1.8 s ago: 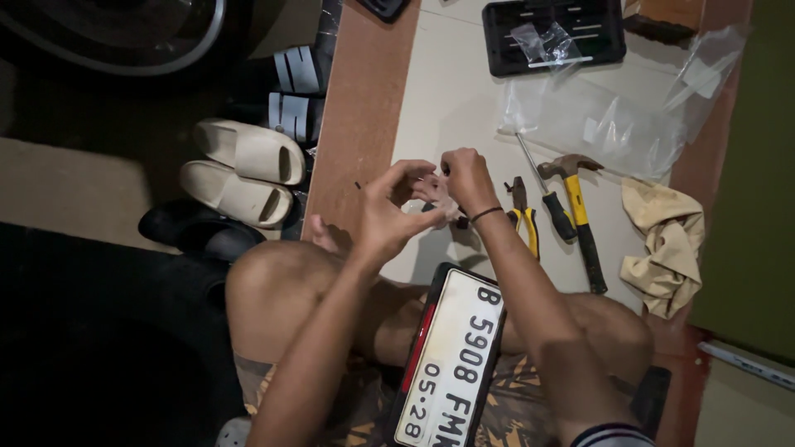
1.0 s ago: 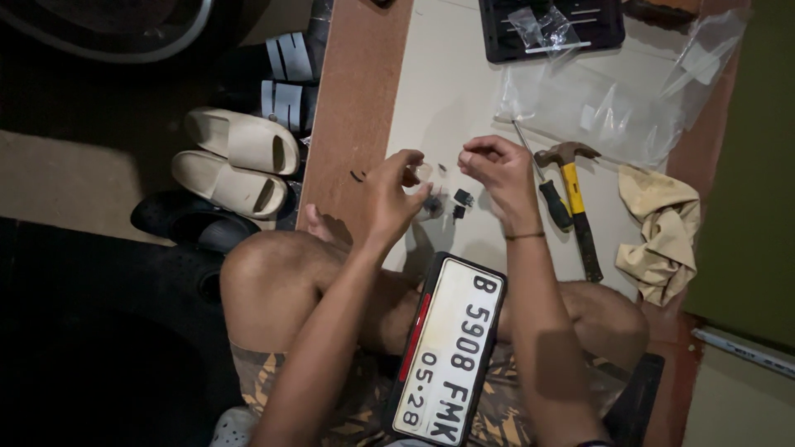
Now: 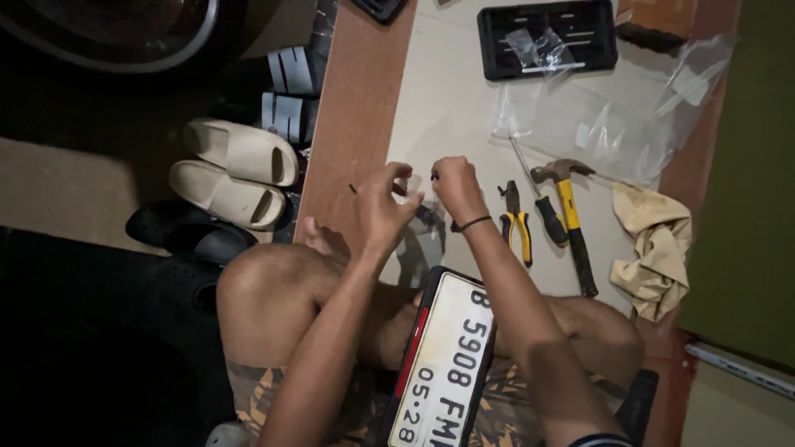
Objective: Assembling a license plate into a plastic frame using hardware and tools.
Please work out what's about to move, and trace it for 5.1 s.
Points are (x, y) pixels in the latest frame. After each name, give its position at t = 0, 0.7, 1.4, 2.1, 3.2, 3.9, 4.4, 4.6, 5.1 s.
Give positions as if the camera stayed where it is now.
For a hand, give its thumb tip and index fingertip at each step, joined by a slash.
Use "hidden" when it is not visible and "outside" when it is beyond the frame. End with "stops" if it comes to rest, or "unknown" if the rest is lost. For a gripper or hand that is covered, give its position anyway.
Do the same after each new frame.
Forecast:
white license plate in black frame: (442, 366) (442, 366) (442, 366) (476, 393) outside outside outside outside (508, 314)
small clear bag of screws and washers: (411, 185) (414, 185) (417, 157) (444, 195) stops
small black washer: (435, 175) (437, 173) (473, 200) (532, 285) hidden hidden hidden hidden hidden
left hand: (420, 194)/(409, 170) (422, 195)/(410, 171) (411, 168)/(415, 146) (464, 316)/(435, 309) (495, 381)/(484, 353) (490, 409)/(475, 392) outside outside (465, 434)/(485, 399)
right hand: (438, 178)/(433, 174) (436, 178)/(441, 169) (460, 212)/(461, 196) (522, 279)/(530, 271) (536, 357)/(536, 335) outside/(657, 437) outside/(641, 432) (621, 409)/(600, 379) (536, 378)/(527, 359)

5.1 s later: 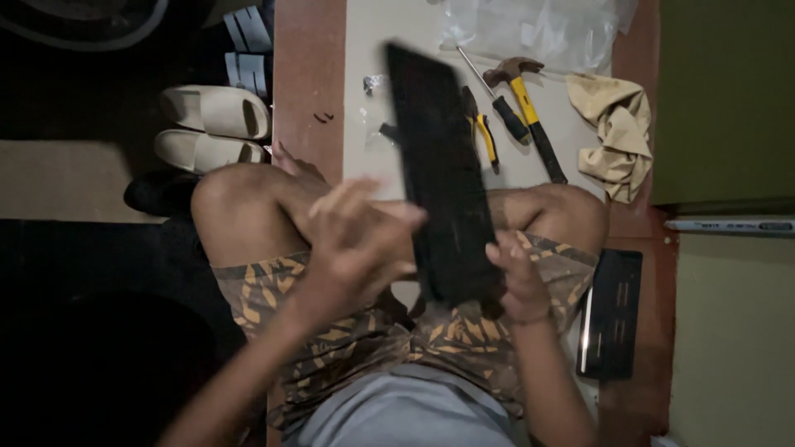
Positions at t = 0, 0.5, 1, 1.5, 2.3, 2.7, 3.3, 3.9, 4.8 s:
white license plate in black frame: (443, 174) (477, 231) (468, 275) (459, 286) (456, 283) (456, 267) (463, 262) (457, 255) (455, 253)
black plastic clip: hidden hidden (481, 257) (480, 253) (516, 303) (516, 292) (516, 297) (521, 281) (529, 296)
left hand: (399, 255)/(412, 221) (407, 225)/(406, 208) (403, 251)/(408, 241) (403, 265)/(408, 252) (398, 273)/(398, 264) (395, 275)/(386, 274) (388, 296)/(398, 273) (387, 292)/(397, 266) (388, 289)/(396, 265)
right hand: (491, 248)/(482, 234) (423, 309)/(430, 314) (498, 245)/(474, 244) (480, 271)/(481, 234) (516, 319)/(530, 291) (518, 317)/(520, 275) (537, 316)/(513, 286) (520, 302)/(521, 259) (529, 308)/(523, 288)

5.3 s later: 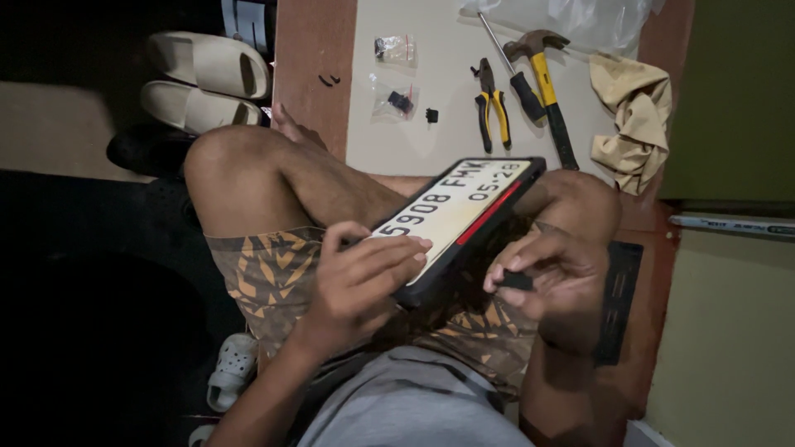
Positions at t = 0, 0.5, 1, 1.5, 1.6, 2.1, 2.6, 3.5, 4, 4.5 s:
white license plate in black frame: (445, 223) (472, 240) (472, 247) (479, 251) (457, 262) (457, 276) (462, 290) (460, 286) (481, 294) (474, 244)
black plastic clip: (515, 281) (514, 299) (494, 309) (475, 284) (471, 263) (463, 228) (457, 230) (535, 272) (523, 347) (509, 330)
left hand: (394, 291)/(415, 259) (392, 297)/(418, 276) (406, 306)/(428, 286) (408, 297)/(426, 275) (415, 283)/(425, 262) (427, 258)/(422, 242) (431, 256)/(432, 248) (414, 298)/(423, 281) (394, 321)/(430, 317) (398, 309)/(417, 284)
right hand: (505, 291)/(517, 266) (498, 316)/(511, 285) (497, 316)/(504, 294) (479, 294)/(489, 275) (478, 273)/(491, 254) (467, 233)/(469, 210) (466, 236)/(461, 214) (550, 287)/(548, 261) (551, 368)/(551, 340) (513, 350)/(531, 306)

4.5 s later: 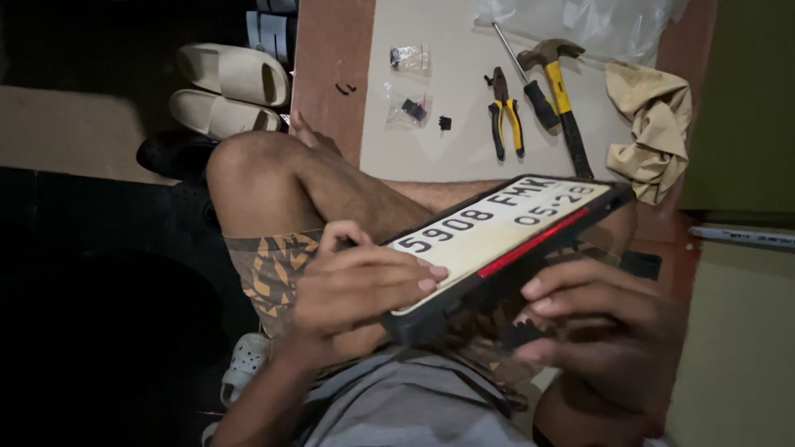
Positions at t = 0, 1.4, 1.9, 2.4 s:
white license plate in black frame: (484, 246) (491, 208) stops
black plastic clip: (519, 334) (462, 243) (466, 249) (492, 295)
left hand: (407, 309)/(427, 285) (422, 235)/(423, 234) stops
right hand: (523, 355)/(542, 310) (464, 262)/(475, 225) (467, 270)/(476, 255) (514, 299)/(515, 288)

